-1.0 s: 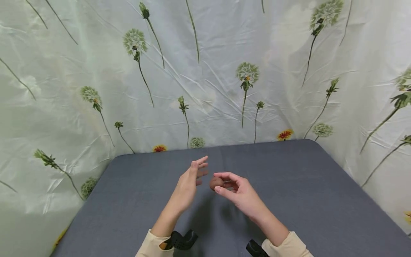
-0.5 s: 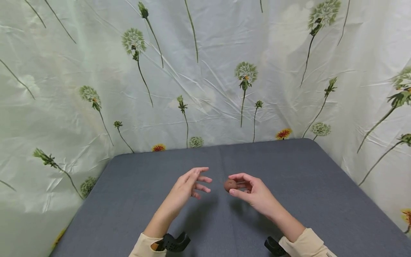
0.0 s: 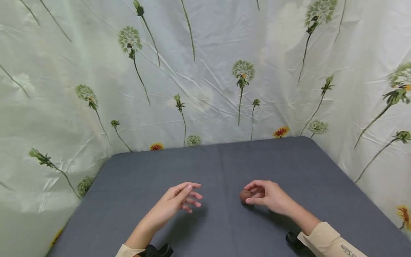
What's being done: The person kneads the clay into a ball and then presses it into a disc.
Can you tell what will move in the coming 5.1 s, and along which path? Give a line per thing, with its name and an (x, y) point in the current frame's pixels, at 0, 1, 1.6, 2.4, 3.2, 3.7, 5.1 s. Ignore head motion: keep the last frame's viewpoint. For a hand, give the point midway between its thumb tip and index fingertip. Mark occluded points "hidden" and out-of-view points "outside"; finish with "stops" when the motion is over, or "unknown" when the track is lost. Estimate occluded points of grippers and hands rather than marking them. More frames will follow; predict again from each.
left hand: (196, 187) (181, 187) (179, 186) (168, 171) (181, 165) (172, 158) unknown
right hand: (243, 196) (245, 201) (246, 199) (226, 177) (217, 183) (214, 183) unknown

